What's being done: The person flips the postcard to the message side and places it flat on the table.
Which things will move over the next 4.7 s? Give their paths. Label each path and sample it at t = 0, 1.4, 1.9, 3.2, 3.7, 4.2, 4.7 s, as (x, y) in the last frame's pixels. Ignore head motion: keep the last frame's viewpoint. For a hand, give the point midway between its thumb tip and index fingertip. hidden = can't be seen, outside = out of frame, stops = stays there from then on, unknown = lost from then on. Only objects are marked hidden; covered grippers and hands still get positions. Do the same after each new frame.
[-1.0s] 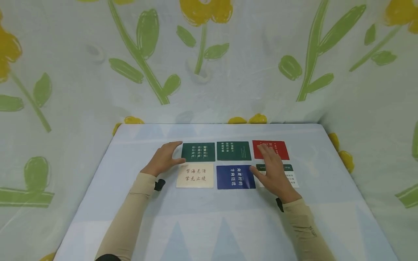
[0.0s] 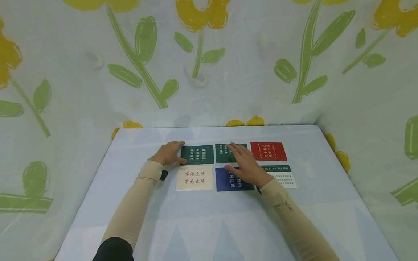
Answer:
right hand: (225, 157) (205, 152) (205, 151) (205, 149) (213, 146) (211, 150) (211, 151)

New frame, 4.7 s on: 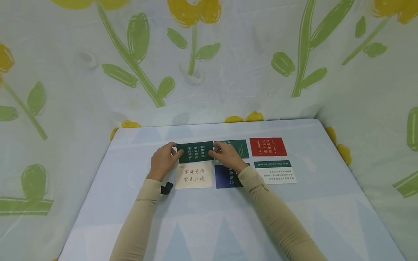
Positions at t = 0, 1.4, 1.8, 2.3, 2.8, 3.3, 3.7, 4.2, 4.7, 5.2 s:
left hand: (179, 148) (181, 155) (182, 158) (183, 160) (184, 159) (184, 158) (184, 158) (183, 158) (182, 157) (178, 165)
right hand: (210, 149) (207, 154) (207, 156) (208, 158) (207, 158) (207, 157) (207, 157) (207, 157) (206, 158) (211, 160)

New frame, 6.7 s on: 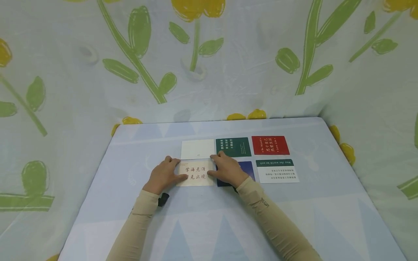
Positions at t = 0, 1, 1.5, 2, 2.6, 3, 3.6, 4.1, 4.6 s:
right hand: (208, 166) (208, 166) (209, 166) (210, 169) (209, 170) (209, 170) (210, 176) (210, 175) (208, 173)

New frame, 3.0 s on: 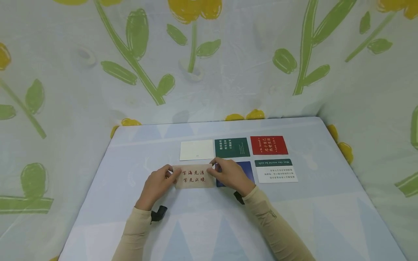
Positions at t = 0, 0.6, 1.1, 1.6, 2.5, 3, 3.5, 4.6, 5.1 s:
left hand: (176, 174) (176, 176) (177, 177) (177, 175) (178, 180) (179, 186) (180, 188) (182, 185) (182, 184)
right hand: (207, 170) (208, 176) (208, 175) (207, 173) (207, 180) (208, 185) (208, 186) (209, 183) (209, 182)

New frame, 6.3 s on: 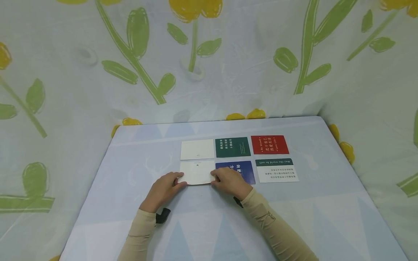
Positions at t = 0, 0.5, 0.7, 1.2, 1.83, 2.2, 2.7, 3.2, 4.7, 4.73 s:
left hand: (182, 181) (182, 181) (182, 180) (180, 178) (189, 176) (201, 173) (217, 170) (220, 167) (223, 171) (223, 171)
right hand: (210, 181) (210, 186) (209, 185) (213, 179) (232, 172) (245, 170) (261, 172) (272, 170) (261, 166) (261, 166)

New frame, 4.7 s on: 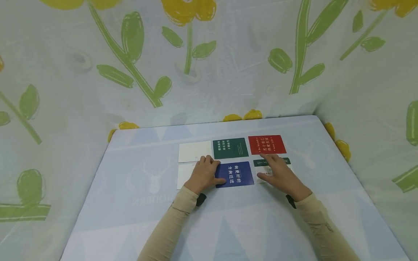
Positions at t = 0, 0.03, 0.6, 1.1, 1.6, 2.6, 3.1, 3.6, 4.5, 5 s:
left hand: (221, 173) (221, 173) (221, 173) (221, 173) (221, 173) (222, 172) (222, 172) (218, 163) (220, 172) (220, 173)
right hand: (259, 166) (259, 166) (247, 167) (244, 170) (244, 172) (244, 167) (248, 167) (251, 170) stops

